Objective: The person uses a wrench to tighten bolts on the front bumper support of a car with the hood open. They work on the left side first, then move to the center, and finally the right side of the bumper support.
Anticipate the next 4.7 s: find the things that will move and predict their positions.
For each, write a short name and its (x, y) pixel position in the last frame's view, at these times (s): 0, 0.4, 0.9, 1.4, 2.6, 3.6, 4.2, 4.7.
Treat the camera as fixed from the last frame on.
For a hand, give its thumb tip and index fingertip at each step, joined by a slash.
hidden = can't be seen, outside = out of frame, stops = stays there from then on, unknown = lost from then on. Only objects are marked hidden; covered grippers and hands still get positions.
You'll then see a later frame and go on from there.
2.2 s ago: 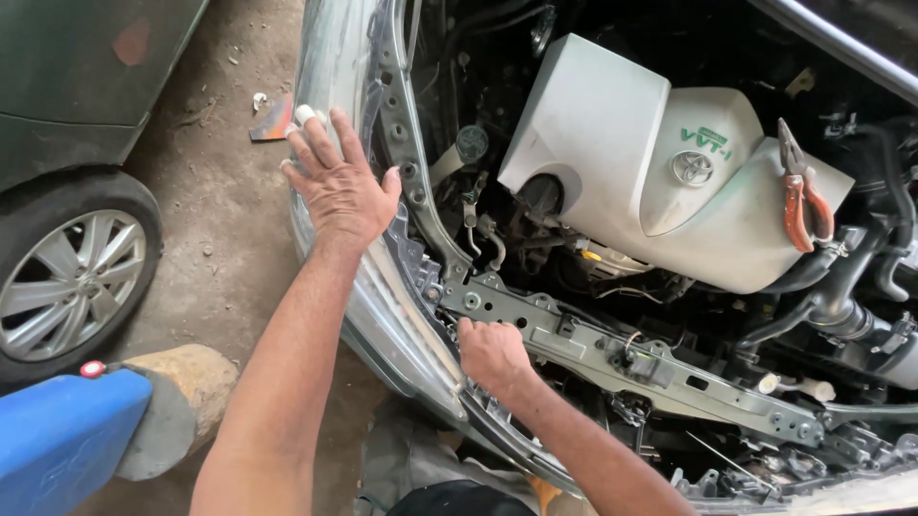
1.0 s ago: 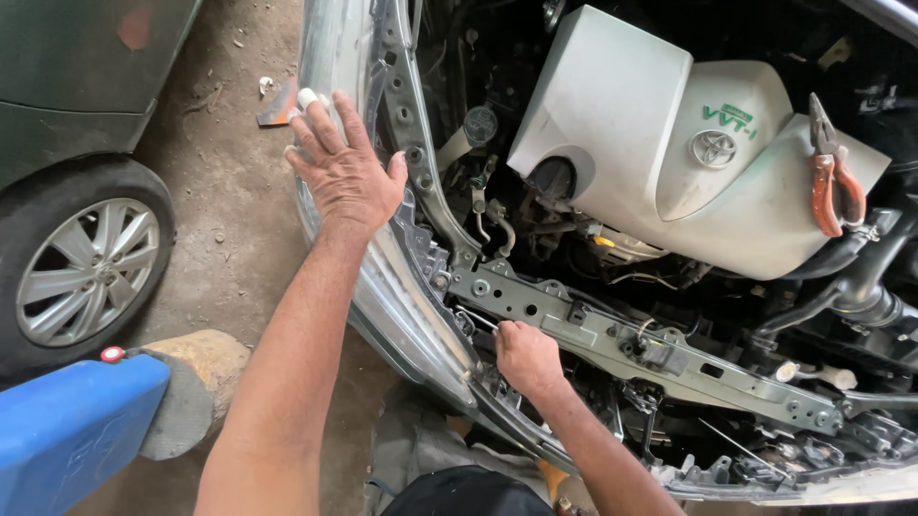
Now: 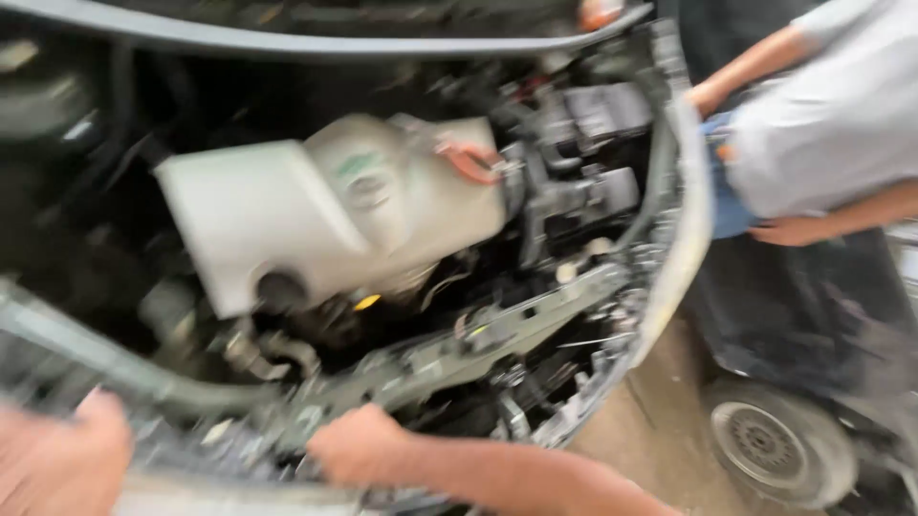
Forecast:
small silver wrench: (307, 422) (301, 422) (314, 425) hidden (311, 426) (292, 433) (296, 430) (300, 428)
left hand: (117, 382)/outside (77, 411)/outside (84, 398)/outside stops
right hand: (345, 460)/(348, 451) (329, 429)/(346, 424) (337, 422)/(351, 419) (302, 442)/(310, 439) (332, 422)/(344, 417) (314, 435)/(330, 433) (302, 444)/(311, 444) (315, 426)/(339, 424)

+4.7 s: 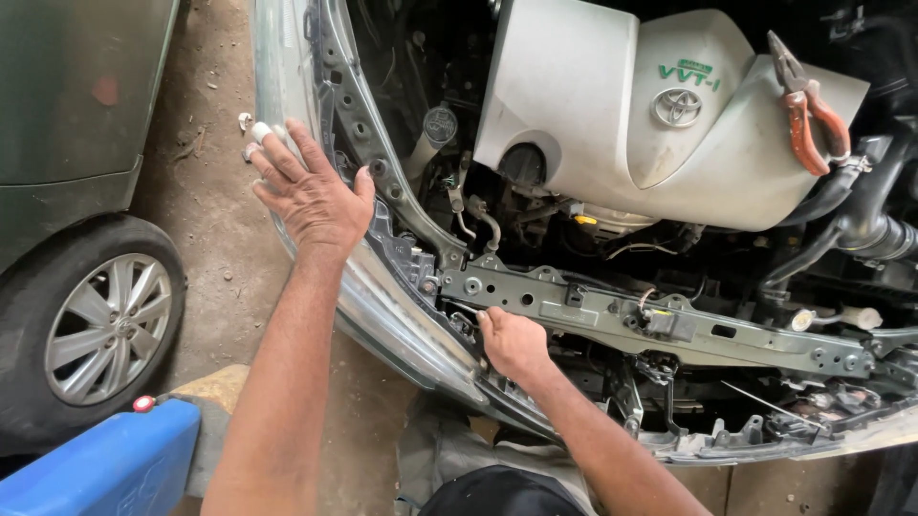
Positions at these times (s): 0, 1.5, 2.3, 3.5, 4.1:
right hand: (478, 316)/(491, 329) (458, 318)/(461, 317) (450, 321)/(459, 320) (451, 300)/(466, 309) (478, 317)/(485, 319)

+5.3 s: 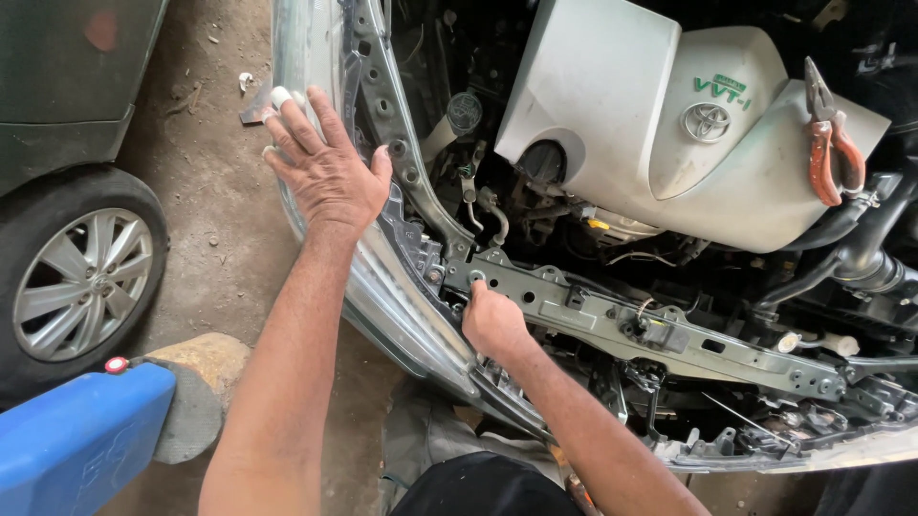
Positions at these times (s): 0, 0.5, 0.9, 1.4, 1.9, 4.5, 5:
right hand: (471, 301)/(478, 293) (467, 299)/(476, 294) (467, 296)/(477, 295) (473, 290)/(481, 282) (468, 293)/(477, 282) (881, 234)/(870, 238) outside

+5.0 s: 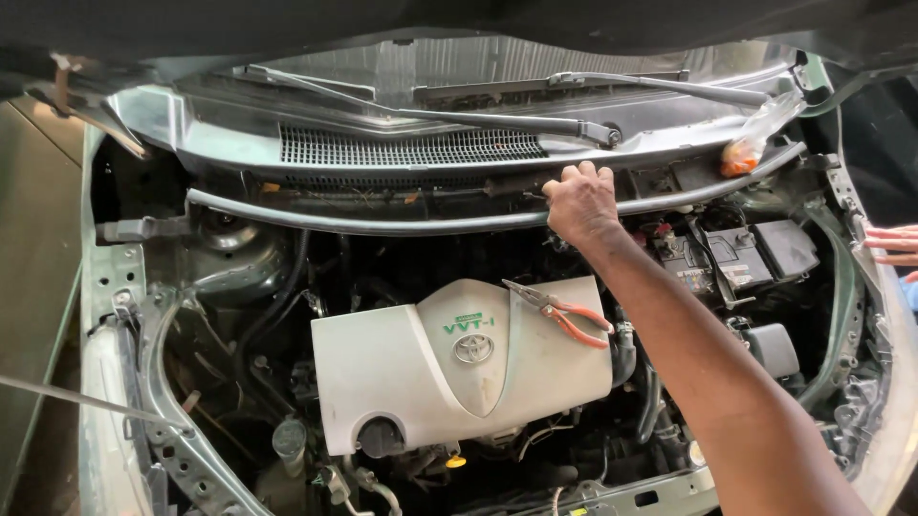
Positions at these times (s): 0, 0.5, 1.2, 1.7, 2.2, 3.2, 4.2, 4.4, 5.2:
small black fastener piece: hidden hidden (483, 463) outside outside outside outside stops
right hand: (551, 205)/(549, 200) (481, 215)/(497, 207) (489, 447)/(476, 437) outside outside outside outside stops

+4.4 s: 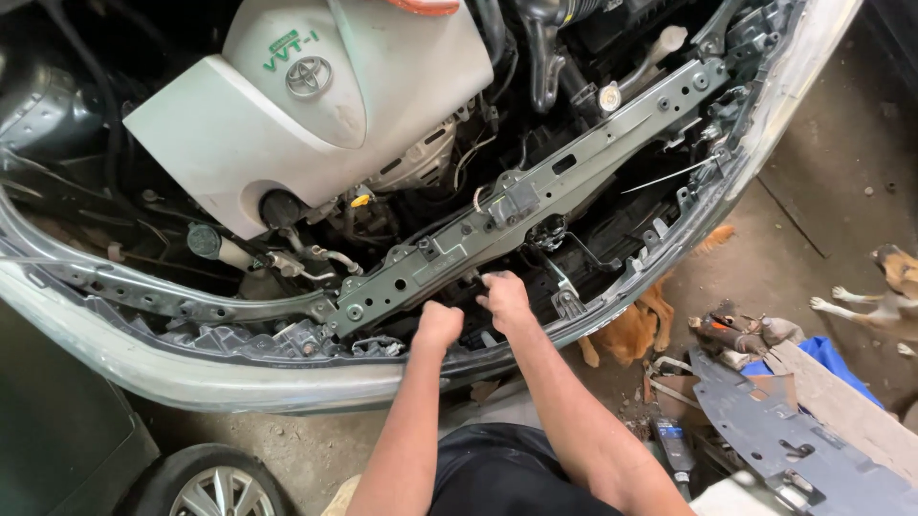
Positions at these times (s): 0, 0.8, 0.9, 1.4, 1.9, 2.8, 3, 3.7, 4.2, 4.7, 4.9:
small black fastener piece: (480, 280) (476, 277) (478, 278) (461, 303) (455, 302) (458, 303) (458, 302) (472, 293) (479, 287) (487, 281) (477, 278)
left hand: (451, 305)/(450, 311) (428, 319)/(427, 322) (425, 317)/(425, 319) (428, 311)/(421, 317) (438, 315)/(427, 310) (445, 325)/(424, 307) (448, 323)/(429, 302) (443, 311)/(402, 252) (461, 313)/(444, 297) (469, 310)/(428, 285) (469, 316)/(428, 287)
right hand: (485, 275)/(484, 273) (480, 273)/(479, 274) (486, 269)/(483, 269) (467, 296)/(460, 300) (463, 297)/(458, 299) (470, 295)/(456, 298) (468, 293)/(455, 297) (479, 287)/(472, 294) (477, 265)/(473, 271) (487, 271)/(485, 269) (479, 272)/(474, 276)

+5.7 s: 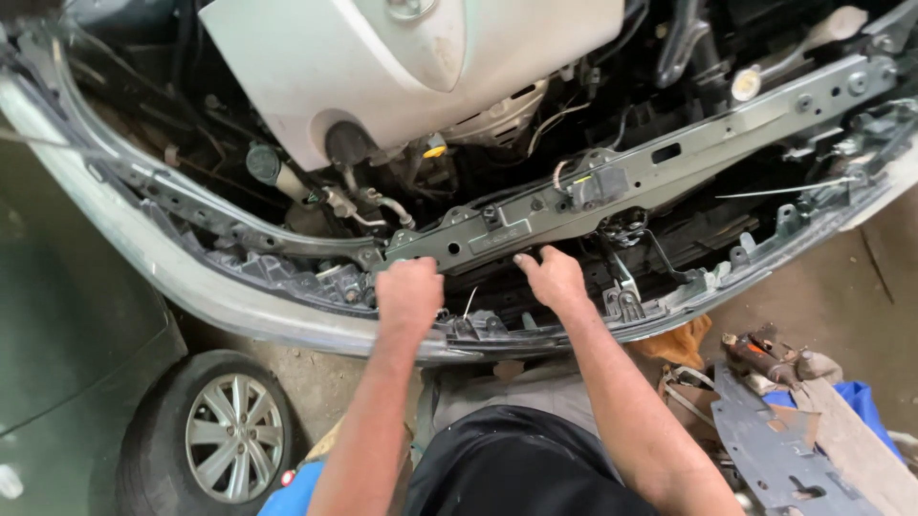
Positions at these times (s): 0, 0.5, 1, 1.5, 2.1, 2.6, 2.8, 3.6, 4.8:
left hand: (443, 278)/(428, 278) (433, 290)/(415, 296) (425, 295)/(423, 301) (435, 297)/(432, 302) (437, 296)/(434, 301) (422, 289)/(424, 293) (425, 288)/(422, 288) (409, 287)/(389, 243) (479, 286)/(433, 219)
right hand: (518, 255)/(540, 261) (525, 258)/(540, 263) (533, 266)/(536, 259) (534, 275)/(529, 261) (538, 280)/(546, 267) (531, 273)/(540, 262) (529, 269)/(537, 261) (510, 263)/(523, 266) (509, 267)/(513, 259)

